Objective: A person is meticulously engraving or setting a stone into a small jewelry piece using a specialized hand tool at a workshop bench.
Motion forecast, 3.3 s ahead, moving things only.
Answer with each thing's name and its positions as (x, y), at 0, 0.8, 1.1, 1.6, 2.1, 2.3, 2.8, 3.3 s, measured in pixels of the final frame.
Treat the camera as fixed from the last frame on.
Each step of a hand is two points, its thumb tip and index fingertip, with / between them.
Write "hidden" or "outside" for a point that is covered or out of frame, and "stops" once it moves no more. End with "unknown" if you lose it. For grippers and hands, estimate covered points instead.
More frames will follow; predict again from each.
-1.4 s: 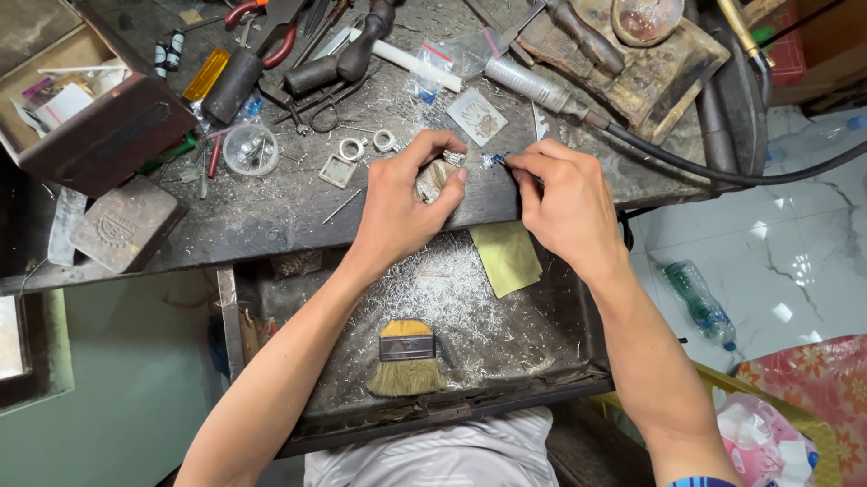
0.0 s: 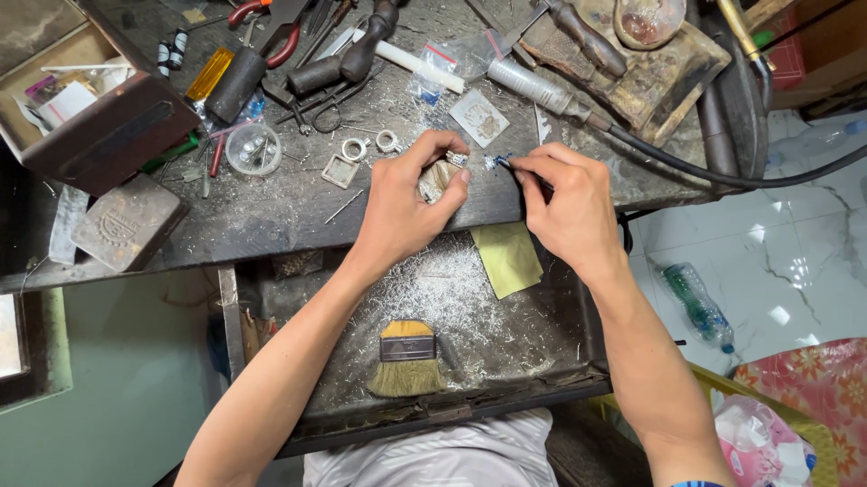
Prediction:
right hand: (523, 166)/(509, 164) (522, 168)/(508, 165) (522, 164)/(511, 161) (512, 139)/(492, 135) (532, 155)/(509, 144) (530, 172)/(511, 164) (520, 171)/(506, 167) (522, 170)/(507, 166)

